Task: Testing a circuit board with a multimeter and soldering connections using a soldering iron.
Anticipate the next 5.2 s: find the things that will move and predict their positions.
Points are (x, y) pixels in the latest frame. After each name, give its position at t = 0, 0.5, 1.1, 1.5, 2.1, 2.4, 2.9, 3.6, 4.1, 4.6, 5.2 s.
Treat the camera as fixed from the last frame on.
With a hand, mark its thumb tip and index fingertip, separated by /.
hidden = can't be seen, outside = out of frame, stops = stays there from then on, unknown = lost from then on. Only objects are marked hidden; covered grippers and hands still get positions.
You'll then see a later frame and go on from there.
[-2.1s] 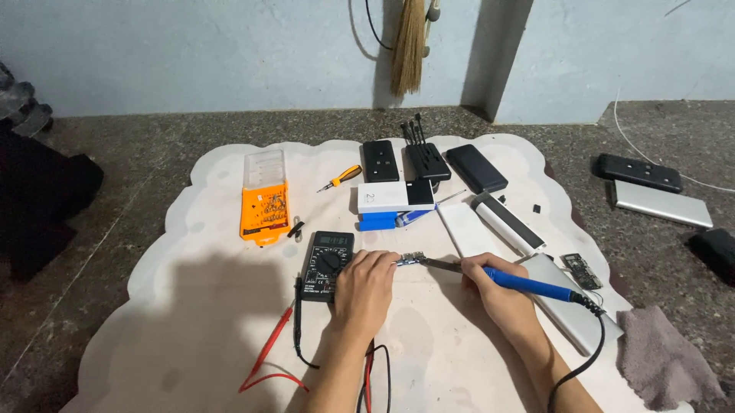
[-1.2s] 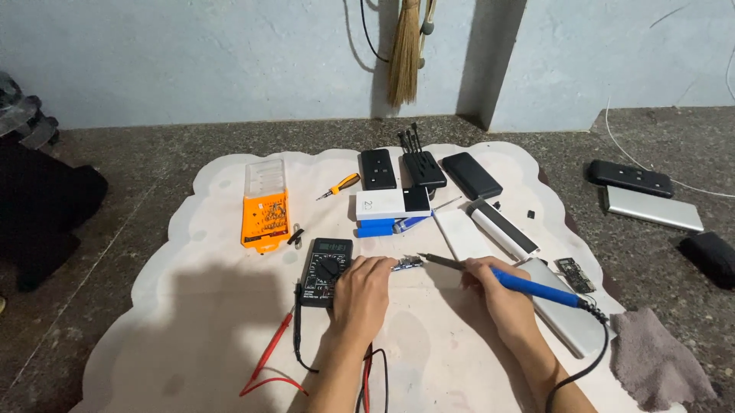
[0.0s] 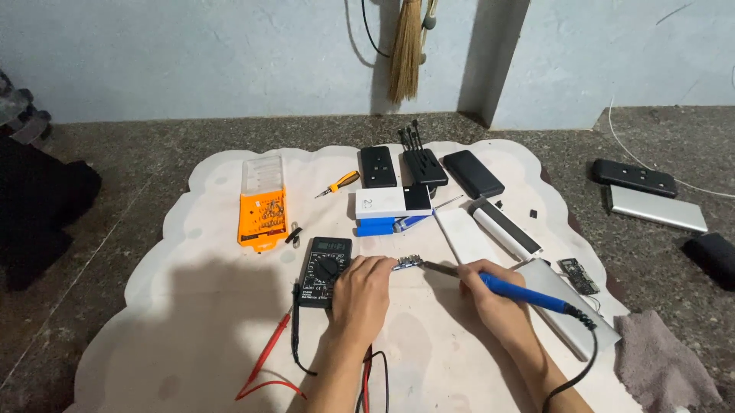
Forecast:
left hand: (380, 272)/(394, 259) (379, 272)/(394, 258) (381, 273)/(394, 262) (388, 267)/(392, 257) (396, 273)/(392, 250) (397, 271)/(395, 253) (391, 275)/(400, 258) (391, 277)/(399, 259) (395, 280)/(403, 268) stops
right hand: (463, 265)/(463, 289) (463, 263)/(461, 290) (461, 264)/(456, 280) (471, 258)/(462, 275) (456, 267)/(451, 274) (454, 267)/(448, 276) (457, 270)/(447, 278) (454, 278)/(447, 285) (456, 278)/(449, 287) (458, 276)/(454, 288) (459, 277)/(458, 293)

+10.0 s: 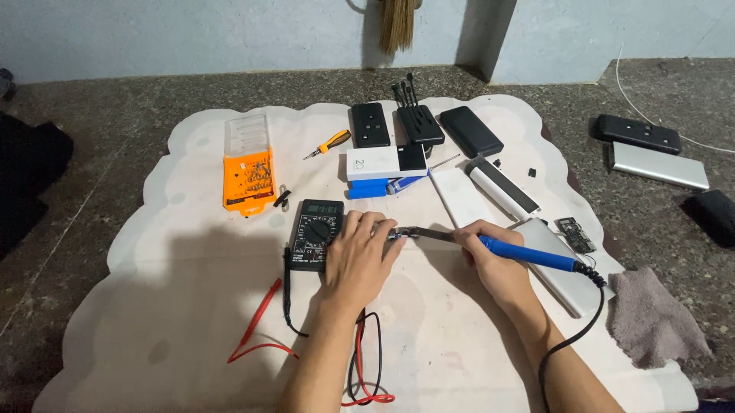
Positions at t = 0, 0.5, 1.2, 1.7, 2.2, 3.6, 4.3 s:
blue soldering iron: (504, 249) (498, 251) (502, 249) (507, 247) (505, 249) (498, 266) (345, 282)
right hand: (458, 233)/(452, 246) (452, 238)/(450, 252) (457, 237)/(454, 251) (464, 234)/(460, 248) (460, 236)/(450, 239) (460, 237)/(450, 246) (406, 304)/(401, 245)

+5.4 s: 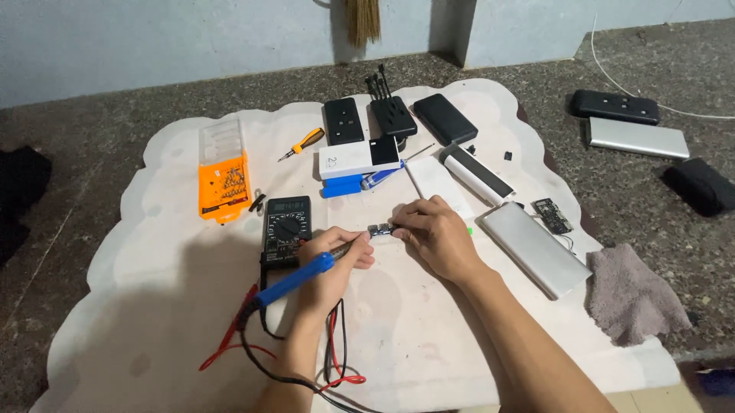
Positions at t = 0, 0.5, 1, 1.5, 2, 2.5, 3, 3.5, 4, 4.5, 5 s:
blue soldering iron: (311, 270) (315, 272) (321, 274) (325, 277) (322, 276) (327, 277) (325, 275) (322, 275) (333, 280) stops

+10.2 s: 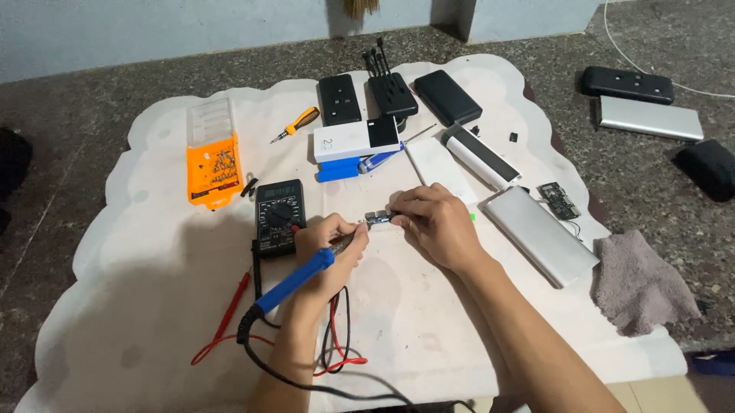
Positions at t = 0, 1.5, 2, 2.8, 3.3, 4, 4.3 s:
blue soldering iron: (314, 265) (318, 267) (314, 274) (321, 273) (317, 274) (380, 273) (478, 179)
left hand: (365, 226)/(363, 237) (364, 227)/(365, 233) (369, 225)/(365, 222) (379, 235)/(376, 231) (378, 231)/(370, 234) (374, 247)/(359, 244) (382, 232)/(364, 193)
right hand: (389, 217)/(389, 207) (391, 217)/(392, 207) (385, 231)/(378, 212) (389, 223)/(387, 221) (388, 224)/(390, 222) (355, 270)/(357, 232) (467, 152)/(426, 172)

